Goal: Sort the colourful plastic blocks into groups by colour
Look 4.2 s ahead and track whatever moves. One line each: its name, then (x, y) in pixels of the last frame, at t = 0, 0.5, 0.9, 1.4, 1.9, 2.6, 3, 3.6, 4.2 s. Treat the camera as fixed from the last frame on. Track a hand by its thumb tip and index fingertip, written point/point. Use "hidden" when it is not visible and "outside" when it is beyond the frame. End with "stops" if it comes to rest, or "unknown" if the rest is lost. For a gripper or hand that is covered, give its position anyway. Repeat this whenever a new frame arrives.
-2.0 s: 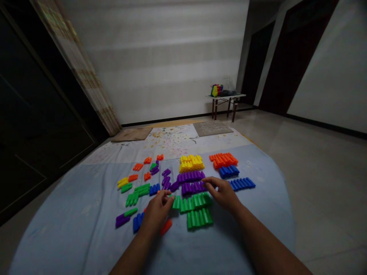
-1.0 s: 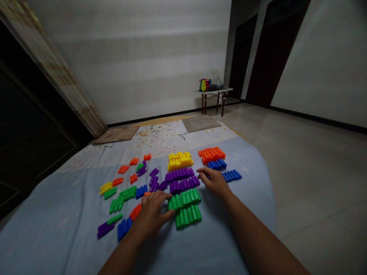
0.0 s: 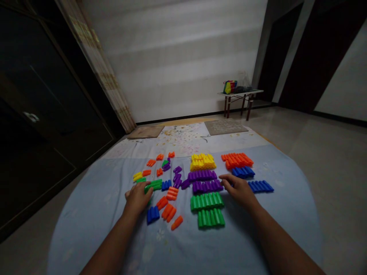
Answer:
green ridged block: (155, 185) (157, 183) (154, 180) (151, 185) (152, 182) (158, 188) (182, 199) (182, 207) (187, 197)
left hand: (152, 187)/(151, 183) (156, 187)/(159, 180) (155, 184)/(156, 179) (139, 182)/(141, 180) (153, 182)/(149, 178) (159, 188)/(156, 184) (184, 199)/(182, 193) (179, 213)/(182, 198) (182, 206)/(184, 194)
right hand: (223, 181)/(218, 179) (223, 181)/(218, 179) (223, 181)/(217, 178) (221, 182)/(216, 180) (220, 183)/(215, 182) (221, 184)/(215, 181) (225, 192)/(219, 190) (229, 200)/(221, 198) (229, 198)/(222, 196)

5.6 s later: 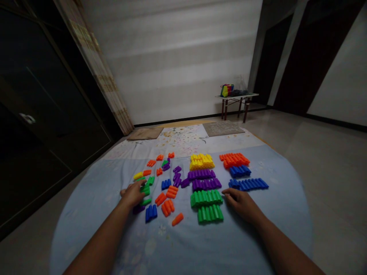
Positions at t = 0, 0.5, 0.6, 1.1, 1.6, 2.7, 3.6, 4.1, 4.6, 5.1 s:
green ridged block: (145, 191) (145, 189) (145, 189) (157, 179) (211, 191) (204, 195) stops
single green peg block: (146, 202) (146, 202) (146, 202) (146, 202) (146, 202) (145, 203) hidden hidden (155, 180) (150, 175)
purple two-peg block: (138, 209) (138, 209) (138, 209) (138, 209) (138, 209) (140, 208) hidden hidden hidden (151, 184)
left hand: (144, 193)/(146, 182) (149, 189)/(144, 188) (148, 190)/(143, 189) (163, 183)/(158, 176) (212, 197)/(214, 182) (143, 207)/(144, 199) unknown

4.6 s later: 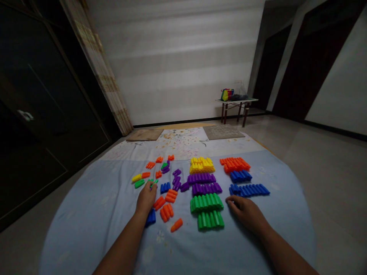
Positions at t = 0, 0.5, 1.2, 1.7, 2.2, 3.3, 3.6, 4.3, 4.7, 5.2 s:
purple two-peg block: hidden (150, 187) (152, 187) (149, 192) (151, 191) (191, 176) stops
purple two-peg block: (185, 186) (185, 186) (185, 186) (185, 186) (185, 186) (185, 186) (185, 186) (181, 194) (181, 194) (186, 177)
left hand: (156, 184)/(157, 186) (152, 180)/(152, 181) (156, 185)/(155, 183) (151, 199)/(154, 188) (156, 198)/(155, 189) (193, 181)/(192, 171) (183, 173)/(181, 169) (174, 198)/(185, 190) (184, 196)/(179, 194) (187, 182)/(185, 173)

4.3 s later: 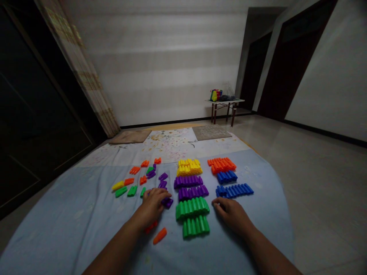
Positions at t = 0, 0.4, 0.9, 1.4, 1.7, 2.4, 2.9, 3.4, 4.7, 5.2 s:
purple two-peg block: (167, 202) (166, 201) (172, 182) (184, 176) (184, 180) stops
purple two-peg block: (162, 184) (162, 184) (162, 184) (162, 184) (162, 184) (162, 184) (163, 193) (166, 189) (203, 171) (195, 174)
purple two-peg block: (163, 192) (163, 192) hidden hidden hidden (162, 192) (158, 201) (160, 198) (164, 202) (163, 206)
left hand: (159, 206)/(171, 197) (169, 204)/(164, 202) (172, 188)/(171, 178) (184, 182)/(186, 174) (184, 179)/(181, 169) (162, 195)/(159, 191) (156, 206)/(158, 196) (164, 200)/(161, 194) (164, 209)/(166, 198) (163, 211)/(166, 201)
right hand: (216, 206)/(211, 206) (216, 206)/(212, 206) (217, 206)/(211, 207) (217, 206)/(211, 206) (217, 206)/(211, 207) (216, 206)/(212, 206) (216, 206)/(212, 207) (215, 200)/(211, 198) (202, 176)/(200, 171) (191, 177)/(195, 175)

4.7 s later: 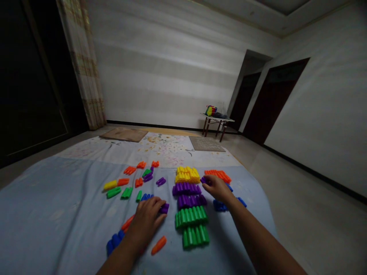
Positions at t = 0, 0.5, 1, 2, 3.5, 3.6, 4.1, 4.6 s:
purple two-peg block: (205, 180) (195, 182) (194, 186) (193, 186) (193, 186) (193, 186) hidden hidden
purple two-peg block: (164, 208) (163, 211) (162, 211) (166, 211) (203, 182) (202, 183) (179, 184) (180, 184)
left hand: (163, 215)/(166, 204) (163, 217)/(166, 207) (164, 215)/(160, 202) (164, 212)/(163, 199) (119, 198)/(118, 200) stops
right hand: (204, 185)/(202, 180) (192, 184)/(195, 183) (198, 184)/(199, 188) (191, 204)/(187, 203) (204, 186)/(204, 183) (201, 186)/(202, 183) (181, 186)/(183, 183) (176, 184)/(176, 183)

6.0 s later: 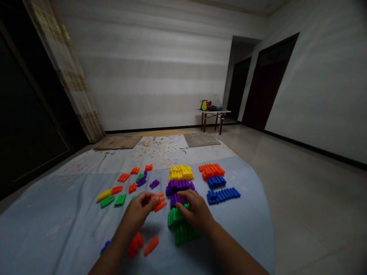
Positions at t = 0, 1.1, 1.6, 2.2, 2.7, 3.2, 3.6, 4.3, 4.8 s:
orange three-peg block: (159, 202) (209, 159) (202, 166) stops
orange two-peg block: (124, 229) (124, 229) (124, 229) (124, 229) (124, 230) (139, 225) (153, 199) (211, 163) (207, 166)
right hand: (178, 205)/(176, 196) (210, 163)/(208, 155) (202, 162)/(202, 161) (198, 163)/(195, 163) (191, 192)/(187, 192) (149, 222)/(138, 220) (158, 204)/(153, 197) (211, 161)/(213, 160) (201, 157)/(200, 158)

